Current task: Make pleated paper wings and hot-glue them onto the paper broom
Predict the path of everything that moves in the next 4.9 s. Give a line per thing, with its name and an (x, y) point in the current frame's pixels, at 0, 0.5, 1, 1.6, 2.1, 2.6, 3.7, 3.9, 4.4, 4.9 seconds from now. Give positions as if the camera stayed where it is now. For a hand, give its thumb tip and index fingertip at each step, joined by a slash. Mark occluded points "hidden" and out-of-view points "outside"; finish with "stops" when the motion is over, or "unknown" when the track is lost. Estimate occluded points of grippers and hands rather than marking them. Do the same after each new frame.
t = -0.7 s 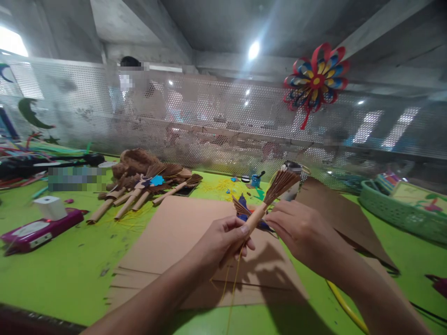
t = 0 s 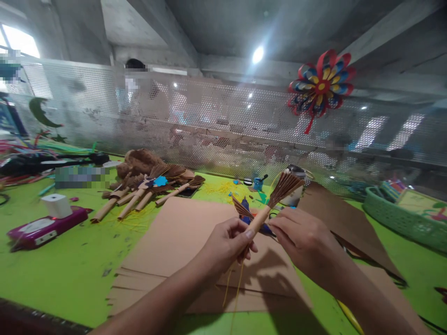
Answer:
brown paper broom with pleated wings: (258, 221) (259, 220) (259, 220) (256, 217) (256, 216) (255, 216) (249, 205) (247, 207) (246, 209) (242, 203)
blue hot glue gun: (247, 216) (247, 216) (247, 216) (247, 216) (247, 216) (247, 216) (247, 216) (254, 223) (251, 223) (249, 219)
left hand: (258, 232)/(253, 237) (257, 231)/(253, 237) (258, 231)/(253, 237) (256, 230)/(251, 236) (256, 227)/(251, 234) (255, 227)/(250, 234) (247, 220)/(245, 225) (247, 220)/(244, 222) (248, 219)/(244, 221) (244, 216)/(240, 218)
right hand: (274, 226)/(270, 234) (273, 226)/(271, 236) (273, 226)/(272, 237) (269, 226)/(263, 231) (268, 225)/(264, 232) (268, 225)/(264, 232) (272, 213)/(269, 216) (263, 223)/(259, 216) (257, 227)/(252, 220) (257, 224)/(253, 215)

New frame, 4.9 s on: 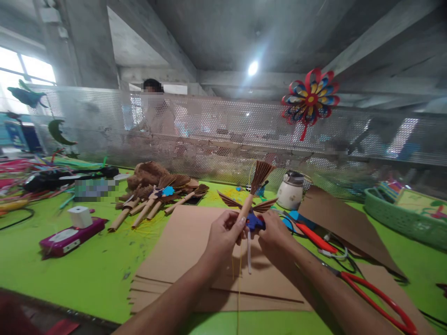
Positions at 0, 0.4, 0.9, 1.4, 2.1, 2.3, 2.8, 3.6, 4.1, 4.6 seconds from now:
brown paper broom with pleated wings: (246, 207) (239, 204) (234, 206) (233, 204) (233, 199) (237, 207) (234, 202) (189, 197) (220, 195) (238, 207)
blue hot glue gun: (253, 221) (255, 215) (281, 198) (288, 216) (278, 212) (274, 218) (272, 221) (301, 209) (294, 216) (286, 214)
left hand: (248, 218)/(245, 221) (243, 214)/(238, 218) (237, 213)/(236, 218) (235, 212)/(235, 218) (237, 208)/(237, 210) (240, 211)/(241, 214) (235, 209)/(236, 213) (192, 203)/(186, 206) (218, 203)/(218, 205) (237, 214)/(240, 217)
right hand: (261, 228)/(257, 220) (260, 223)/(256, 215) (277, 206)/(271, 209) (284, 225)/(281, 227) (278, 225)/(271, 223) (270, 227)/(266, 227) (266, 227)/(267, 232) (290, 213)/(290, 216) (284, 224)/(277, 224) (291, 233)/(279, 240)

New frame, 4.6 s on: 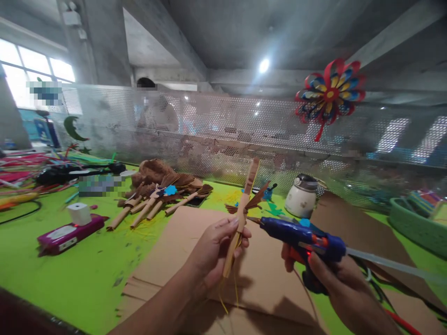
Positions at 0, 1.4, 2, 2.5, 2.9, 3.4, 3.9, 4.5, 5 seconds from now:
blue hot glue gun: (307, 241) (307, 238) (307, 238) (305, 238) (305, 238) (304, 238) (302, 241) (302, 244) (297, 240)
right hand: (306, 253)/(289, 257) (305, 252)/(296, 267) (304, 253)/(301, 273) (302, 252)/(294, 266) (304, 250)/(292, 263) (300, 251)/(289, 262) (298, 252)/(286, 260) (296, 256)/(283, 261) (295, 253)/(284, 265)

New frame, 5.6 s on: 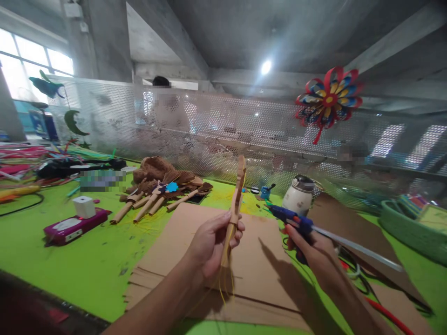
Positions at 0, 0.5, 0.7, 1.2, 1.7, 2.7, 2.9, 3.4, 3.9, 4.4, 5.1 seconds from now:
brown paper broom with pleated wings: (235, 210) (237, 215) (240, 216) (262, 225) (258, 224) (255, 220) stops
blue hot glue gun: (295, 221) (264, 231) (261, 234) (259, 237) stops
left hand: (233, 218)/(240, 220) (236, 220)/(240, 223) (241, 223)/(243, 228) (257, 234)/(260, 242) (257, 233)/(259, 242) (255, 231)/(257, 241) (255, 231)/(256, 241) (254, 231)/(256, 238) (255, 232)/(256, 239) (255, 233)/(257, 240) (253, 231)/(255, 237)
right hand: (290, 230)/(287, 238) (274, 237)/(266, 228) (273, 228)/(268, 226) (281, 234)/(277, 219) (278, 236)/(274, 231) (268, 248)/(262, 228) (267, 247)/(261, 227) (264, 249)/(258, 230) (263, 249)/(259, 230) (263, 248)/(259, 229) (263, 248)/(262, 226)

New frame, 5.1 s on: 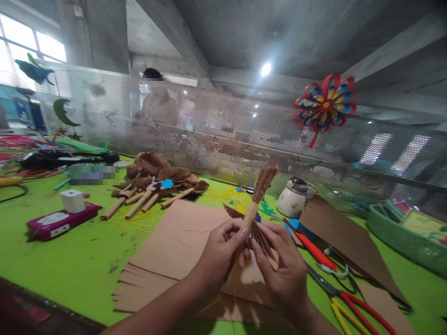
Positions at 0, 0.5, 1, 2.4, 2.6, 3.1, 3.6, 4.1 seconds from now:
brown paper broom with pleated wings: (249, 217) (241, 209) (235, 207) (261, 196) (253, 200) (251, 202) (250, 201) (247, 199)
left hand: (249, 230)/(250, 236) (244, 222)/(239, 222) (239, 219)/(236, 219) (267, 204)/(262, 207) (261, 208)/(254, 208) (259, 209)/(255, 212) (258, 208)/(256, 212) (254, 204)/(254, 210)
right hand: (258, 246)/(258, 225) (270, 230)/(275, 213) (283, 219)/(275, 220) (249, 239)/(246, 244) (242, 250)/(240, 247) (238, 257)/(237, 257) (238, 255)/(244, 283) (239, 259)/(243, 276)

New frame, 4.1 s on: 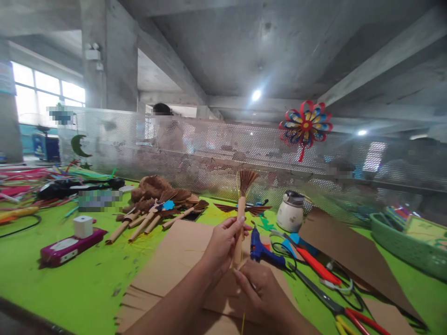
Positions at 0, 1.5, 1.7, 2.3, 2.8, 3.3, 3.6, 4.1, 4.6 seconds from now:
brown paper broom with pleated wings: (241, 214) (245, 218) (245, 218) (245, 217) (244, 218) (242, 220) (238, 220) (251, 223) (256, 222)
left hand: (245, 218)/(248, 224) (249, 224)/(251, 230) (249, 224)/(250, 229) (244, 219)/(250, 228) (247, 220)/(249, 227) (246, 218)/(248, 227) (241, 216)/(244, 222) (256, 224)/(256, 230) (249, 233)/(253, 229)
right hand: (236, 274)/(241, 293) (238, 263)/(238, 272) (239, 261)/(239, 271) (240, 257)/(242, 267) (239, 259)/(240, 268) (235, 275)/(236, 270) (236, 271)/(237, 276) (243, 259)/(241, 268) (248, 254)/(246, 265)

